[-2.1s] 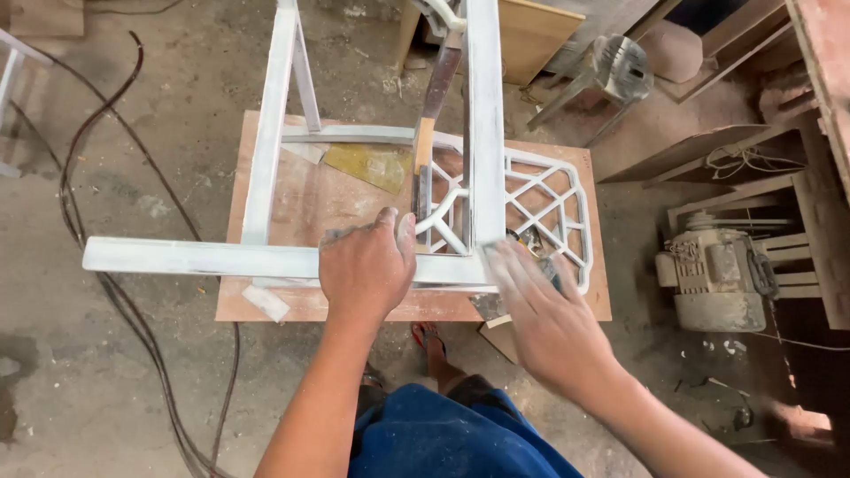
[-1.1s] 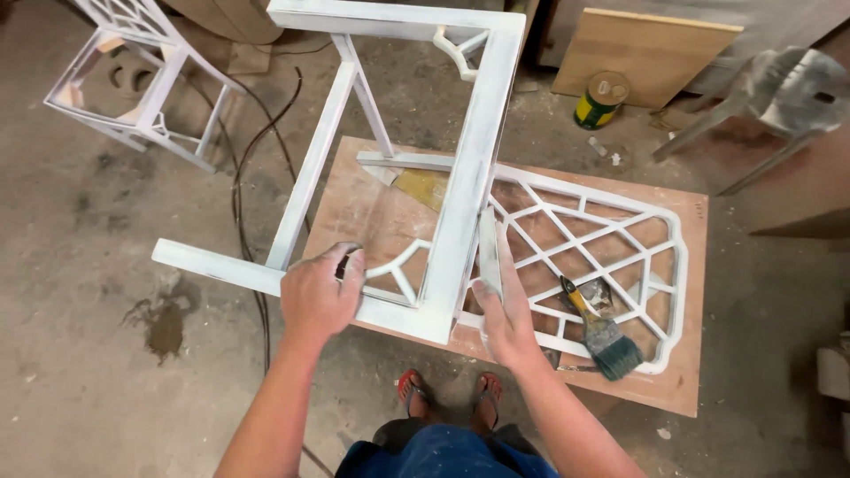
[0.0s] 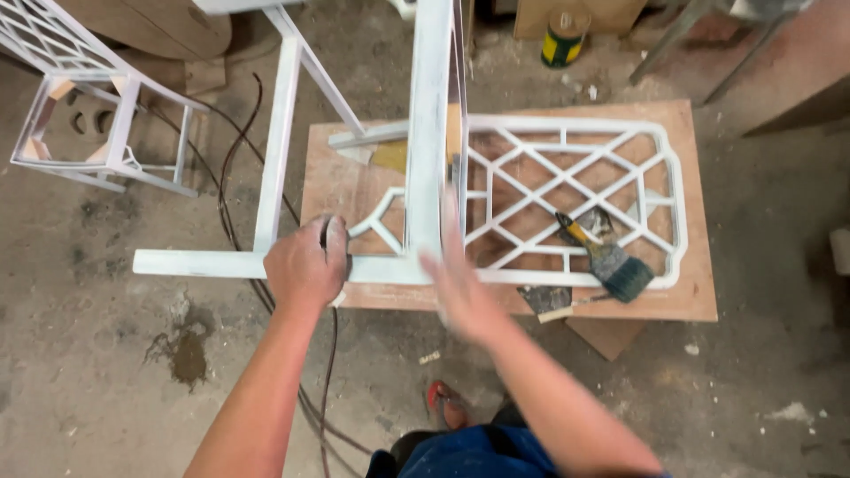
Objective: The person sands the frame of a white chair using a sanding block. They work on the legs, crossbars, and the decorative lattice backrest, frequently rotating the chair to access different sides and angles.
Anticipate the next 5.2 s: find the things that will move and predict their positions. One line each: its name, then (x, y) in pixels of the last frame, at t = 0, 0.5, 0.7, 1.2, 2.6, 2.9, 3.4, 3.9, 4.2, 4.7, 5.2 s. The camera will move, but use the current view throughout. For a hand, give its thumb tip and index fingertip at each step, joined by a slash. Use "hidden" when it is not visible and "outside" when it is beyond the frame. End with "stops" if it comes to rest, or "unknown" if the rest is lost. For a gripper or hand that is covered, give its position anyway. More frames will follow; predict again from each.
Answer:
sanding block: (445, 226) (462, 123) (455, 187) (459, 274) (461, 303) (455, 276) (460, 195) (467, 161) (458, 18) outside outside
left hand: (335, 222)/(338, 241) (343, 225)/(333, 243) (332, 226)/(340, 231) (338, 225)/(331, 249) (422, 121)/(376, 98) (421, 121)/(393, 155) (432, 106)/(408, 143) (421, 115)/(422, 169) (408, 121)/(410, 177) (412, 122)/(410, 180) (406, 131)/(409, 178)
right hand: (421, 249)/(455, 215) (439, 101)/(463, 82) (433, 215)/(463, 151) (445, 300)/(454, 236) (447, 328)/(458, 260) (437, 302)/(447, 233) (434, 219)/(455, 144) (457, 192)/(462, 135) (445, 19)/outside outside outside

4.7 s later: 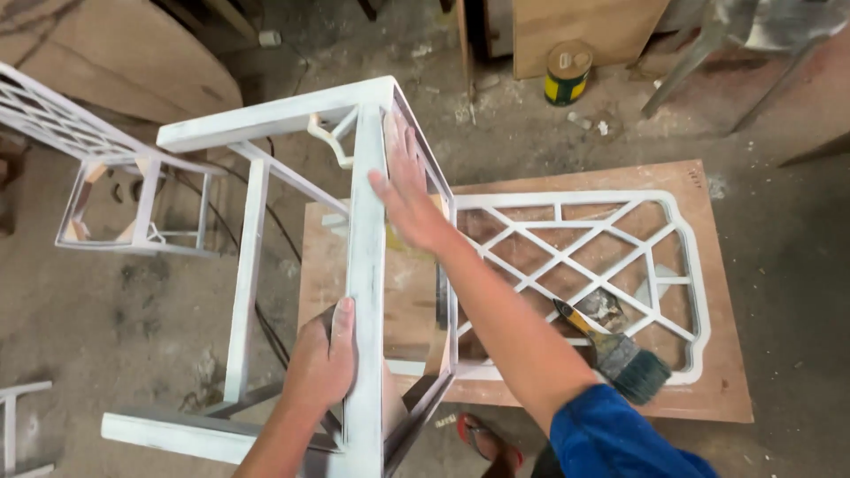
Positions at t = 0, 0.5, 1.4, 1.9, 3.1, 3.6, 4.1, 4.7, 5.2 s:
sanding block: (390, 149) (392, 125) (390, 70) (386, 70) (390, 89) (389, 88) (395, 58) (392, 70) (382, 51)
right hand: (371, 170)/(391, 114) (373, 145)/(396, 94) (377, 108)/(396, 39) (431, 129)/(384, 42) (367, 130)/(390, 61) (361, 117)/(395, 57) (366, 89)/(401, 36) (364, 119)/(398, 46) (384, 80)/(380, 33)

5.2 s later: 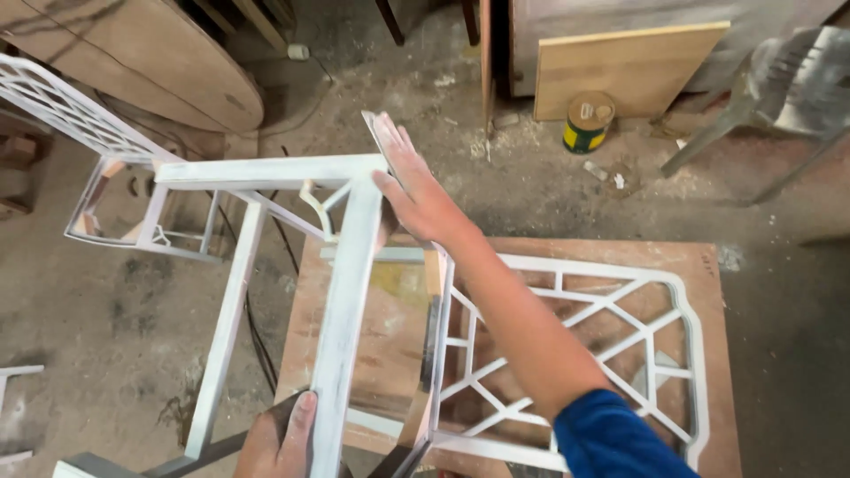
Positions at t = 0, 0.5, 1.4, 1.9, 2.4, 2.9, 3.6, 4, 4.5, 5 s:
sanding block: (377, 139) (360, 379) (340, 372) (490, 256) (605, 408) (405, 198) (383, 331) (392, 274) (367, 303) (364, 338)
left hand: (307, 381)/(321, 432) (314, 393)/(321, 440) (308, 396)/(330, 404) (385, 381)/(364, 304) (389, 162)/(383, 126) outside/(272, 363) outside/(244, 442) outside/(244, 447) outside/(249, 450) outside/(252, 456)
right hand: (375, 171)/(379, 120) (398, 414)/(339, 392) (364, 405)/(327, 387) (498, 251)/(514, 264) (590, 403)/(602, 401) (397, 222)/(375, 173) (385, 386)/(363, 364) (385, 301)/(377, 253) (347, 331)/(346, 270) (366, 372)/(338, 341)

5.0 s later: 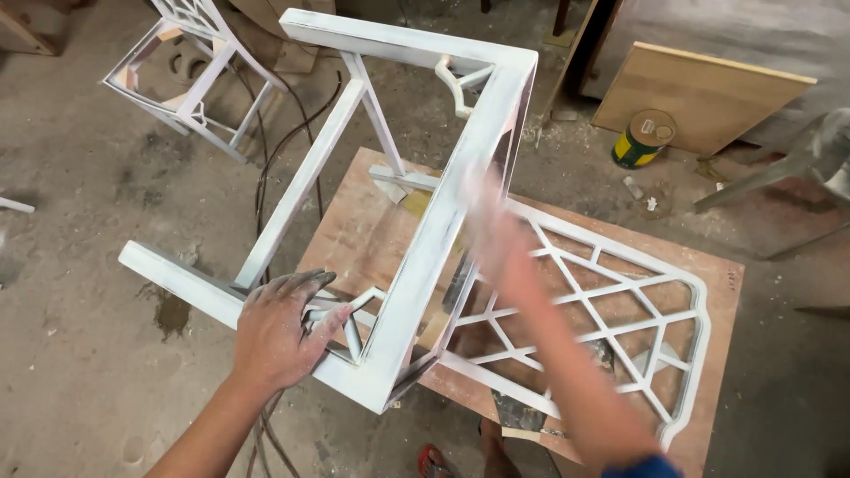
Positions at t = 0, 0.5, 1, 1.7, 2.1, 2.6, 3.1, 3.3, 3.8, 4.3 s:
sanding block: (478, 199) (455, 249) (390, 403) (510, 126) (516, 111) (528, 114) (538, 98) (517, 134) (534, 108) (481, 213)
left hand: (356, 302)/(324, 285) (349, 298)/(328, 280) (344, 304)/(324, 286) (342, 299)/(327, 273) (338, 303)/(325, 278) (333, 297)/(314, 286) (338, 296)/(324, 284) (337, 298)/(324, 283) stops
right hand: (464, 234)/(457, 193) (450, 286)/(441, 248) (388, 438)/(367, 412) (509, 156)/(498, 107) (517, 162)/(518, 119) (525, 132)/(551, 99) (540, 105)/(558, 75) (519, 144)/(535, 115) (536, 118)/(547, 77) (489, 228)/(506, 195)

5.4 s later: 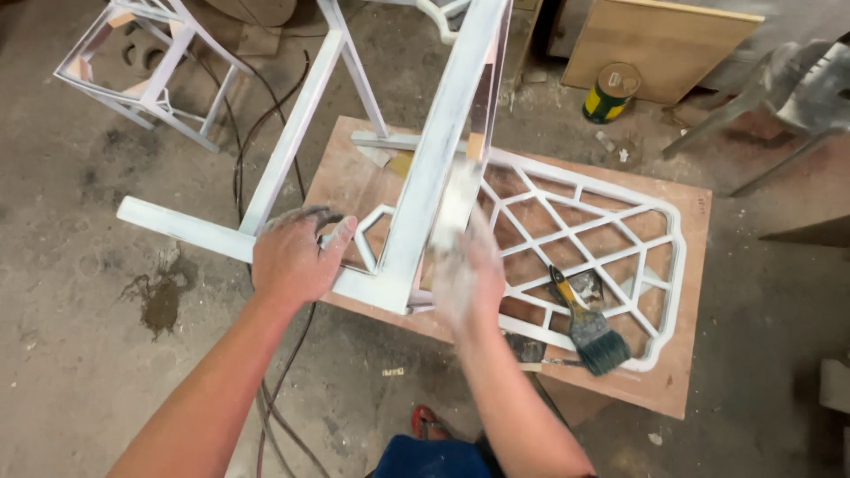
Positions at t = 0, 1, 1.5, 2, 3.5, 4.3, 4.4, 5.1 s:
sanding block: (456, 206) (450, 227) (482, 149) (483, 115) (637, 225) (404, 189) (391, 166) (373, 204)
left hand: (355, 219)/(330, 220) (352, 218)/(343, 219) (349, 219)/(345, 225) (352, 213)/(348, 227) (421, 301)/(378, 252) (315, 290)/(306, 254) (323, 287)/(312, 252) (322, 288)/(314, 250)
right hand: (461, 228)/(467, 192) (429, 255)/(454, 199) (468, 198)/(481, 135) (436, 148)/(492, 88) (629, 233)/(621, 225) (408, 204)/(390, 205) (380, 236)/(356, 231) (373, 263)/(338, 258)

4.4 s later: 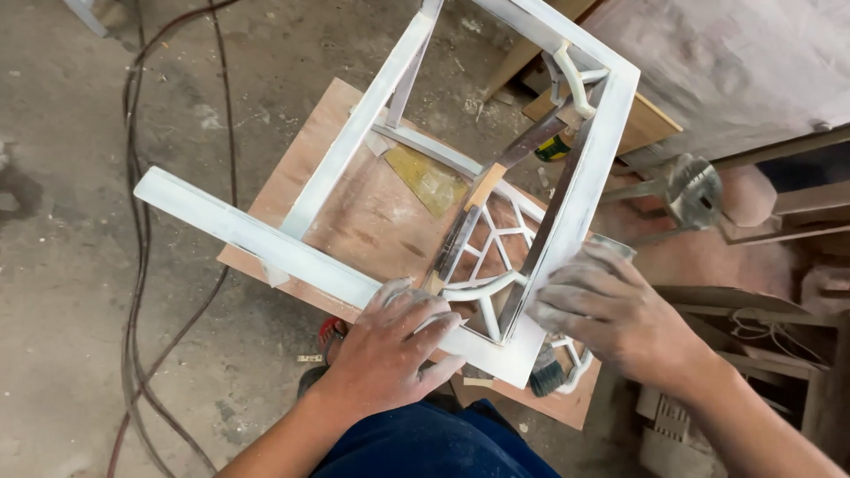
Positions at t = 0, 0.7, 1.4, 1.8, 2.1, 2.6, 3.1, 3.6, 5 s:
sanding block: (591, 266) (549, 290) (546, 285) (544, 293) (543, 288) (579, 204) (623, 114) (621, 85) (610, 126)
right hand: (551, 325)/(531, 316) (525, 344)/(503, 338) (526, 343)/(507, 337) (518, 358)/(502, 351) (520, 342)/(505, 340) (595, 236)/(557, 240) (621, 156)/(592, 144) (610, 128)/(591, 126) (599, 140)/(591, 110)

